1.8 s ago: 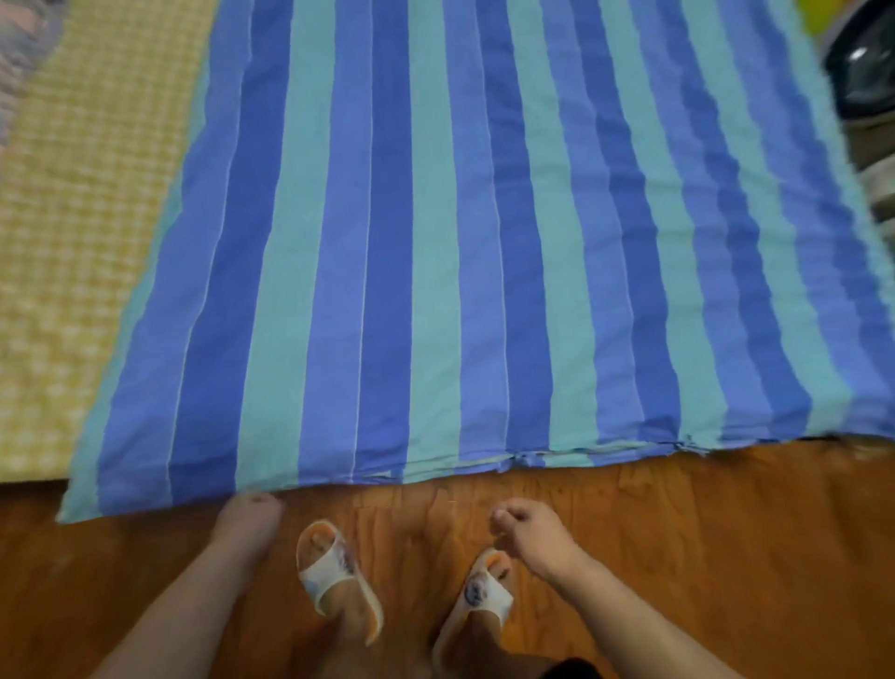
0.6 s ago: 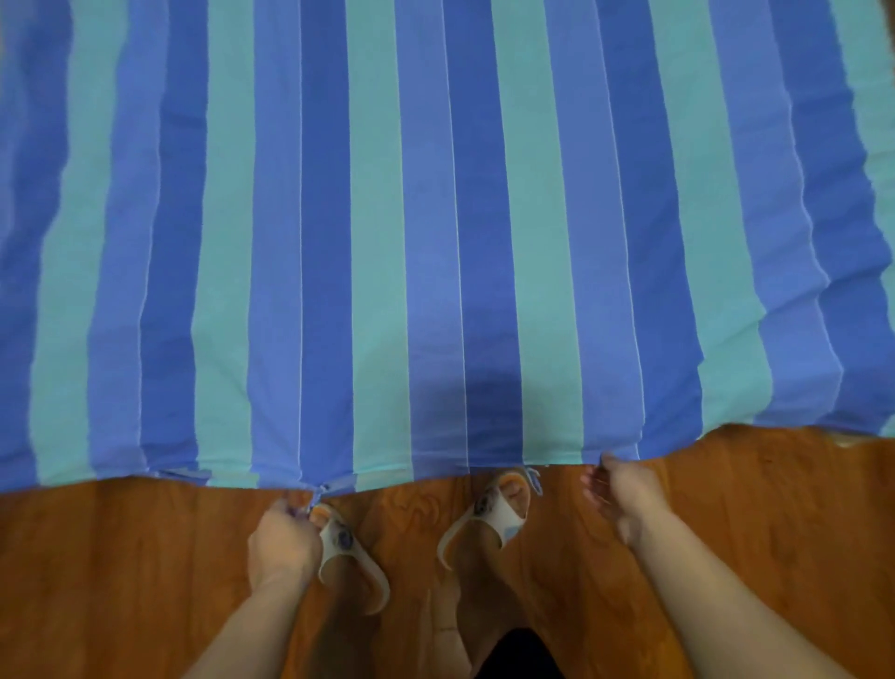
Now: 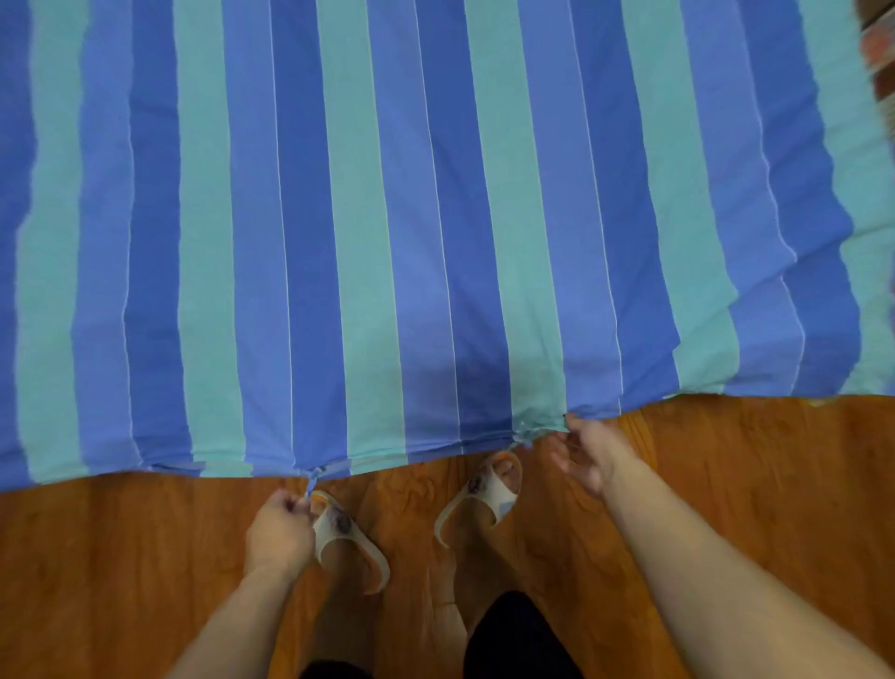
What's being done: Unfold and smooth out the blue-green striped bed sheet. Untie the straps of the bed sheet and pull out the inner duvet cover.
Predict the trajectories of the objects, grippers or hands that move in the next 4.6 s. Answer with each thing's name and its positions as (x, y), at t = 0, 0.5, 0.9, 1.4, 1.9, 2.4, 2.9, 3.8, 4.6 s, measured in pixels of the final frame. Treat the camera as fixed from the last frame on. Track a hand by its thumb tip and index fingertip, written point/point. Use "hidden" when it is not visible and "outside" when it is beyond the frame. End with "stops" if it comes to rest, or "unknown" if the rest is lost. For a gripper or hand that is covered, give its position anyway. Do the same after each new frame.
blue-green striped bed sheet: (441, 189) (429, 187) (416, 73) outside (393, 0) outside (419, 4) (418, 21) (421, 13)
left hand: (302, 500)/(306, 515) (237, 521)/(241, 527) (117, 345)/(87, 342) (314, 198)/(301, 167) (318, 235)/(316, 200) (452, 91)/(438, 51) (486, 115)/(486, 107) (464, 133)/(485, 135) (476, 118)/(488, 119)
right hand: (563, 423)/(556, 422) (612, 398)/(588, 397) (669, 317)/(664, 299) (484, 164)/(499, 131) (485, 69)/(481, 41) (482, 117)/(468, 74) (499, 94)/(492, 77) (517, 99)/(504, 104) (503, 89)/(489, 97)

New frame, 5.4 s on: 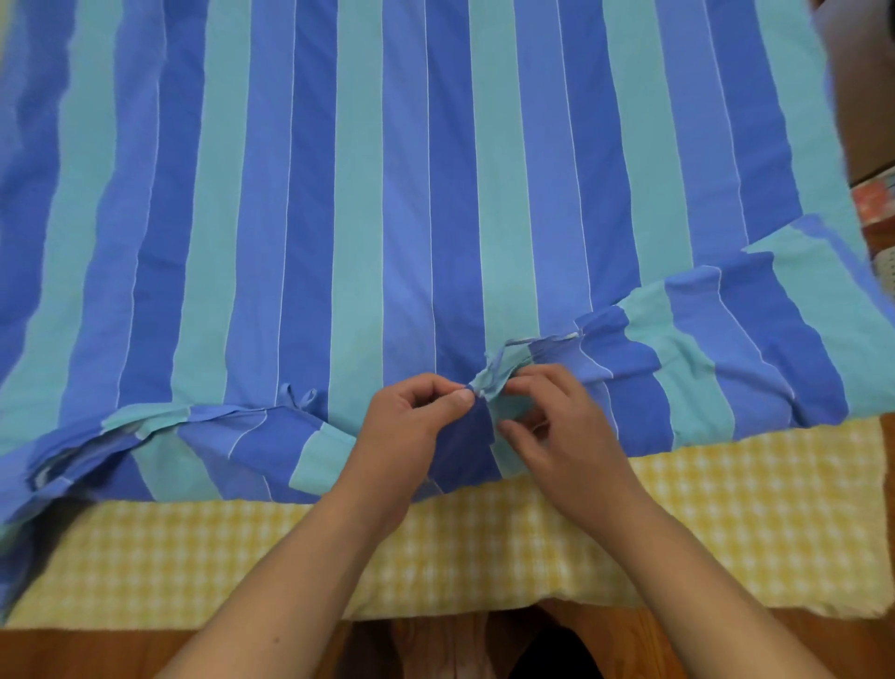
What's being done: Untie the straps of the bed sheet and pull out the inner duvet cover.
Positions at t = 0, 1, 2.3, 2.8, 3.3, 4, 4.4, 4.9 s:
blue-green striped bed sheet: (427, 217) (419, 236) (265, 267) (239, 281) (230, 283) (232, 283) (224, 281) (225, 281)
left hand: (470, 396)/(475, 409) (367, 378)/(355, 334) (251, 488)/(233, 473) (267, 473)/(266, 467) (253, 467)/(254, 463) (221, 452)/(220, 443) (231, 460)/(219, 428) (226, 470)/(195, 462)
right hand: (503, 421)/(498, 396) (545, 535)/(505, 493) (258, 467)/(261, 445) (265, 457)/(246, 435) (330, 367)/(317, 353) (310, 384)/(297, 368) (223, 444)/(218, 446) (242, 428)/(238, 449)

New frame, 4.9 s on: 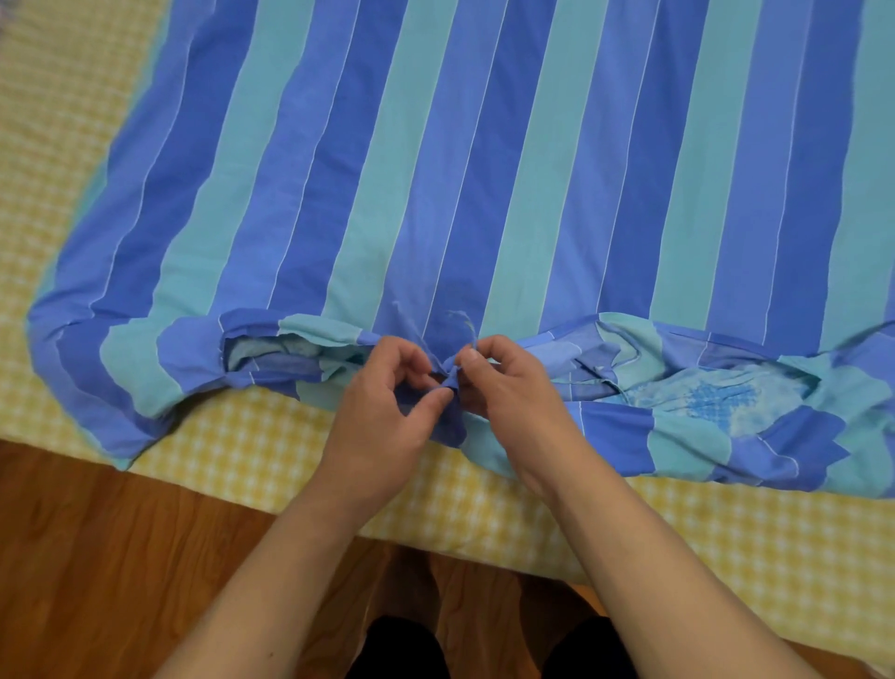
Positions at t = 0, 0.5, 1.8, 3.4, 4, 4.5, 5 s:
blue-green striped bed sheet: (503, 203) (513, 217) (455, 195) (353, 266) (420, 257) (417, 249) (501, 104)
light blue heart-patterned inner duvet: (727, 399) (727, 399) (448, 382) (456, 463) (401, 475) (344, 446) (406, 385)
left hand: (447, 390)/(432, 375) (418, 574)/(413, 574) (239, 507)/(232, 475) outside (174, 473)/(156, 449) (114, 420)/(91, 419) (93, 240)/(111, 253)
right hand: (461, 354)/(459, 373) (473, 169)/(447, 169) (479, 402)/(486, 371) (298, 468)/(310, 470) (261, 449)/(263, 437) (251, 454)/(245, 440) (397, 454)/(391, 410)

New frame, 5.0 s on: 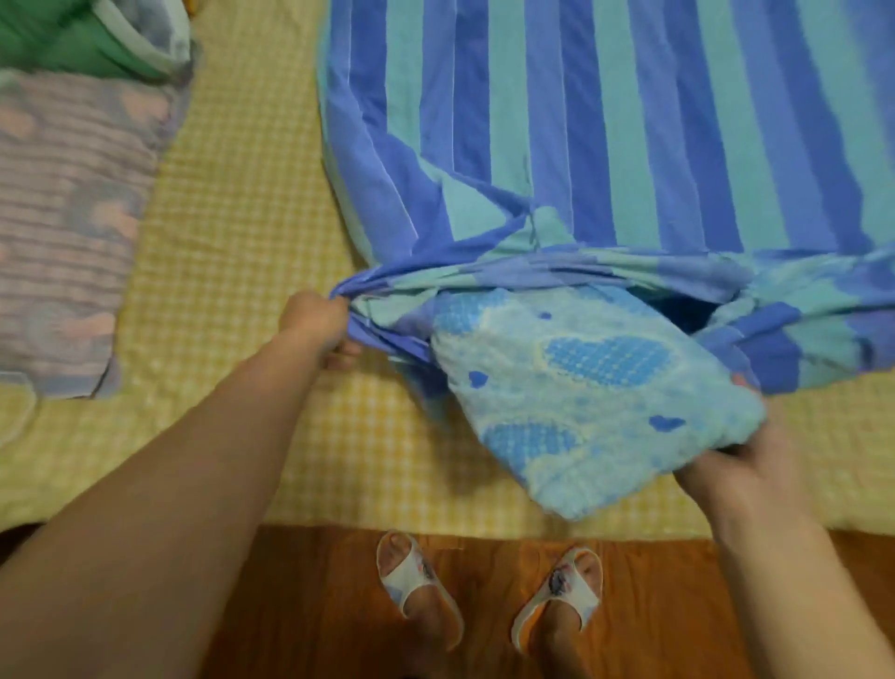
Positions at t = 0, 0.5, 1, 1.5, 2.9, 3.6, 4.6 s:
blue-green striped bed sheet: (615, 154) (625, 189) (650, 149) (638, 188) (638, 188) (535, 139) (529, 115)
light blue heart-patterned inner duvet: (587, 385) (571, 429) (442, 384) (438, 386) (566, 421) (555, 408) (395, 354)
left hand: (344, 305)/(343, 317) (426, 389)/(426, 382) (397, 227)/(361, 163) (490, 551)/(500, 506) (518, 516)/(521, 489) (463, 398)/(442, 384) (197, 333)/(179, 303)
right hand: (696, 401)/(646, 382) (628, 439)/(628, 462) (412, 542)/(403, 517) (653, 471)/(635, 464) (793, 524)/(797, 538) (389, 288)/(372, 263) (524, 341)/(509, 314)

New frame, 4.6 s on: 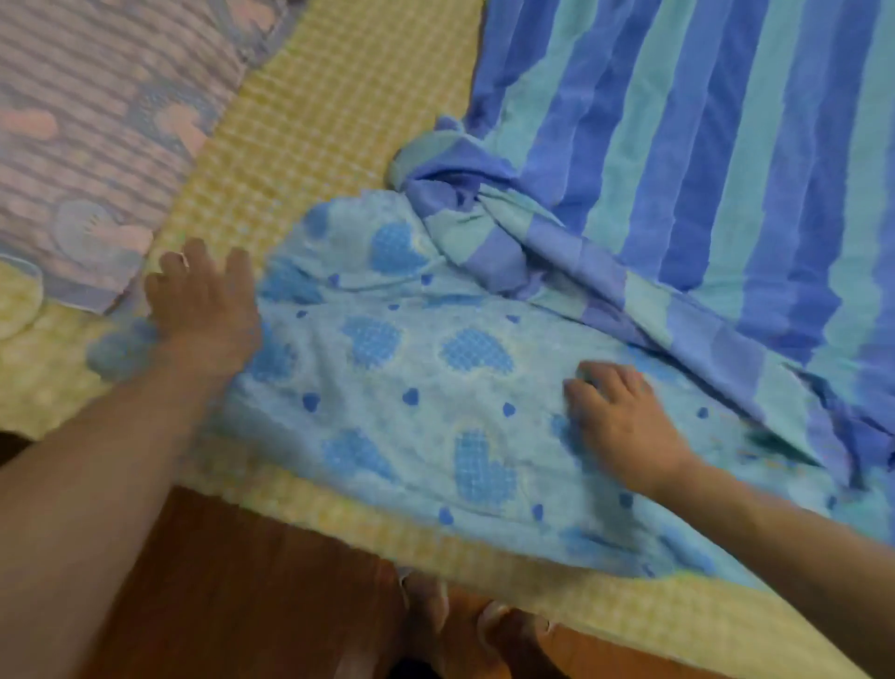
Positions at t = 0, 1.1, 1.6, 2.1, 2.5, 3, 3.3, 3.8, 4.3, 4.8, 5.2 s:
blue-green striped bed sheet: (685, 189) outside outside outside outside outside outside (810, 346) (798, 344) outside (760, 305)
light blue heart-patterned inner duvet: (447, 392) (785, 513) (719, 505) (740, 507) (688, 506) (783, 555) (890, 581) (641, 495) (664, 502) (673, 503) (749, 541)
left hand: (244, 302)/(234, 262) (860, 542)/(884, 505) (807, 539)/(800, 503) (882, 580)/(877, 560) (832, 560)/(820, 532) outside outside (790, 574)/(783, 596) (810, 505)/(802, 492) (852, 531)/(831, 520) (826, 613)/(813, 593)
right hand: (585, 421)/(577, 385) outside outside outside (891, 642)/outside outside outside (824, 589)/(819, 567) (802, 597)/(801, 597) (846, 630)/(856, 606) outside

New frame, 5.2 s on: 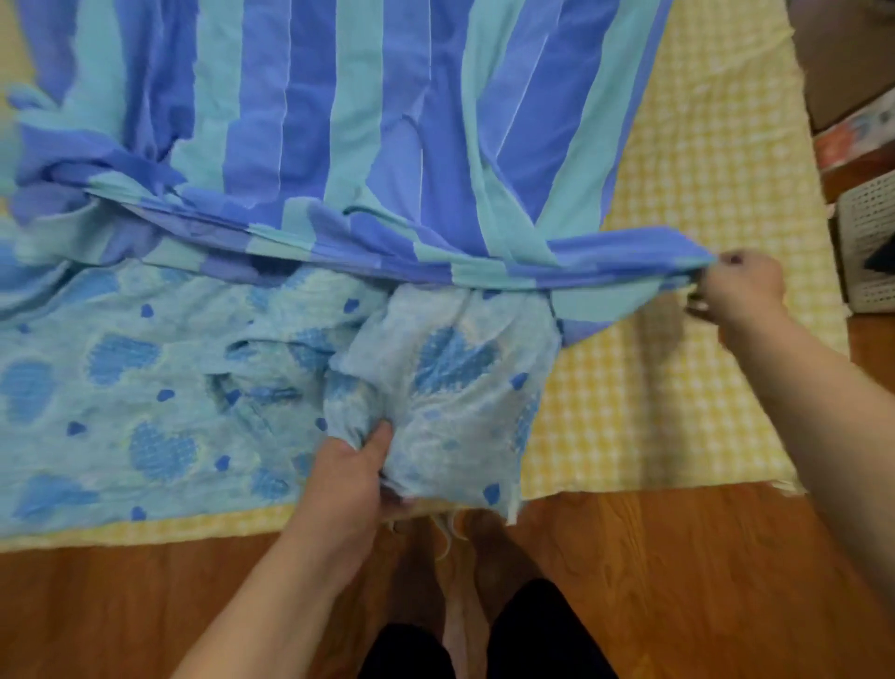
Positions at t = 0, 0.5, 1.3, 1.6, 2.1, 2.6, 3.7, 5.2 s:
blue-green striped bed sheet: (350, 140) (351, 117) (502, 122) (513, 128) (632, 120) (634, 108) outside outside
light blue heart-patterned inner duvet: (266, 392) (273, 379) (446, 371) (511, 358) (573, 351) (592, 410) (679, 302) (711, 141)
left hand: (390, 425)/(399, 410) (439, 432)/(445, 405) (689, 495)/(667, 482) (692, 356)/(671, 351) (719, 344)/(685, 312) (718, 352)/(697, 335) (859, 278)/(804, 279) (830, 127)/(795, 95)
right hand: (692, 272)/(690, 264) (626, 268)/(623, 266) (745, 210)/(740, 198) (737, 203)/(719, 182) (749, 264)/(718, 227) (737, 214)/(709, 204) outside outside

